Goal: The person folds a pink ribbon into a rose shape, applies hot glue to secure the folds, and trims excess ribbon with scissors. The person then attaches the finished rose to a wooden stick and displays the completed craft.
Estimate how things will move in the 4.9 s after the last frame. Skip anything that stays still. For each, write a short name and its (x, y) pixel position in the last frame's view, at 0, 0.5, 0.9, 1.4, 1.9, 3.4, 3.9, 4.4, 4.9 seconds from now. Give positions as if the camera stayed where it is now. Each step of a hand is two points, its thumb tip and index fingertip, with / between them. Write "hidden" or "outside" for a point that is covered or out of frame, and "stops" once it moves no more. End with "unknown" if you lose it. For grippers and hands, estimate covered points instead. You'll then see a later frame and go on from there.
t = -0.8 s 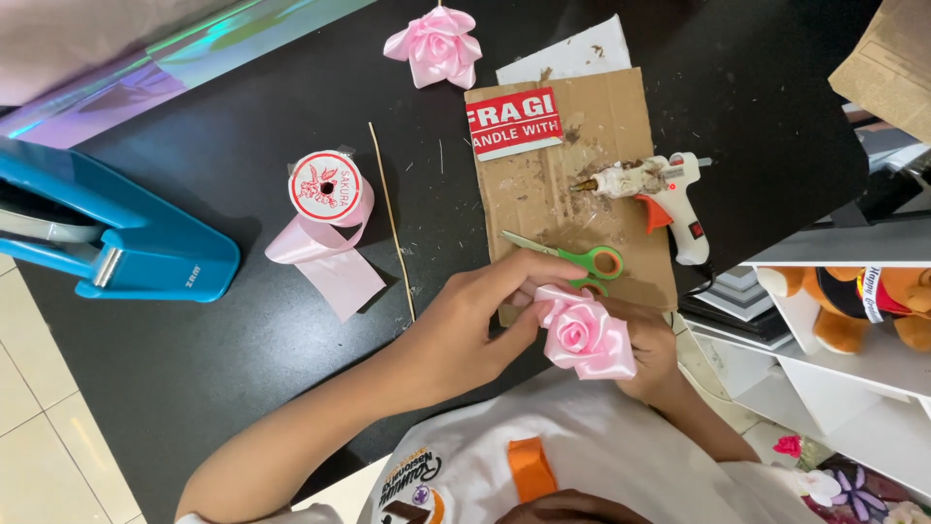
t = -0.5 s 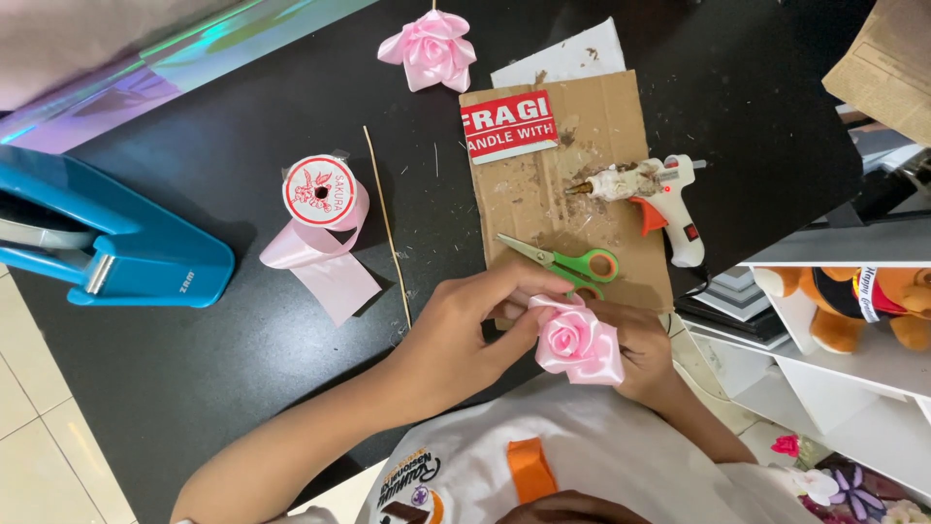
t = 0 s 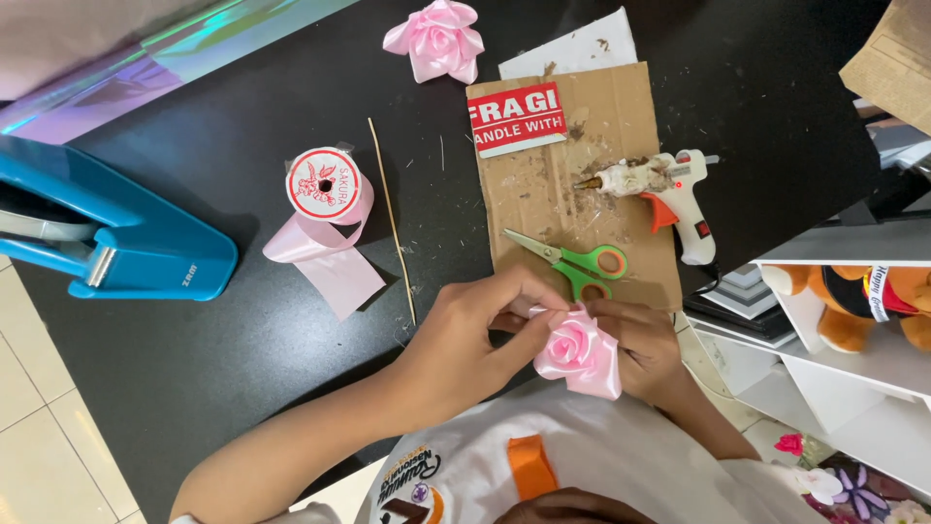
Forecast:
pink ribbon rose on a wooden stick: (576, 352) (578, 344) (579, 342) (577, 345) (581, 348) (601, 353) (596, 352) stops
left hand: (559, 318)/(563, 318) (537, 327)/(576, 298) (556, 363)/(586, 302) (540, 365)/(586, 297) (541, 375)/(589, 298) (570, 337)/(586, 320) (570, 332)/(573, 325) stops
right hand: (579, 342)/(581, 334) (578, 341)/(595, 342) (575, 345)/(584, 324) (578, 348)/(585, 304) (575, 350)/(584, 318) (599, 355)/(607, 327) (592, 354)/(596, 325) (591, 351)/(597, 320) (586, 347)/(595, 329)

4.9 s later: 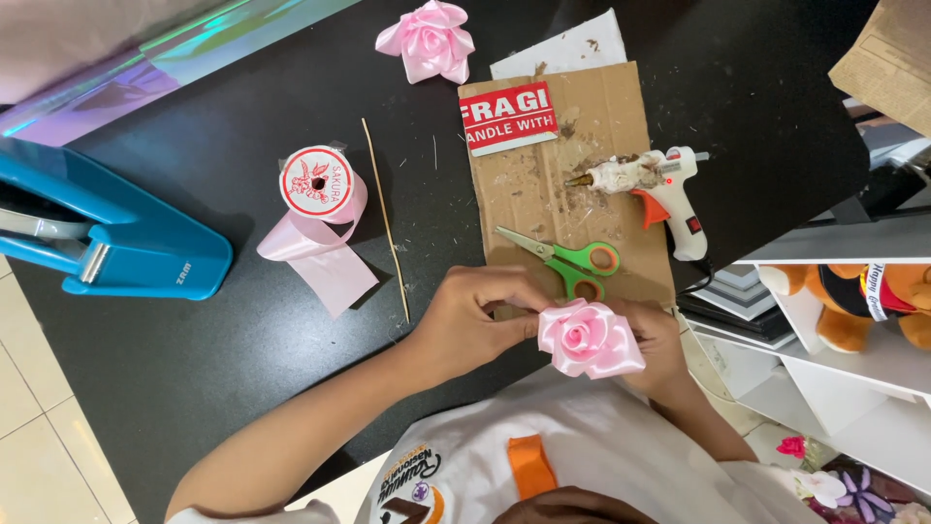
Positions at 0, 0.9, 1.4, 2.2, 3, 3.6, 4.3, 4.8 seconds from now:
pink ribbon rose on a wooden stick: (588, 341) (521, 265) stops
folded pink ribbon petal: hidden (494, 236) (505, 225) (487, 211) (493, 223) (496, 228) stops
white hot glue gun: (655, 180) (655, 180) (655, 180) (692, 190) (641, 235) (643, 236) (656, 239) (646, 233)
left hand: (562, 322)/(566, 315) (493, 258)/(479, 197) (491, 235)/(507, 213) (474, 219)/(482, 215) (483, 224)/(490, 225) (487, 225)/(495, 226) (484, 226)/(486, 231) (489, 233)/(490, 233)
right hand: (580, 343)/(588, 325) (572, 277)/(567, 273) (659, 226)/(698, 194) (656, 235)/(716, 215) (630, 255)/(671, 253) (630, 257)/(676, 253) (634, 264)/(684, 254) (629, 251)/(673, 252)

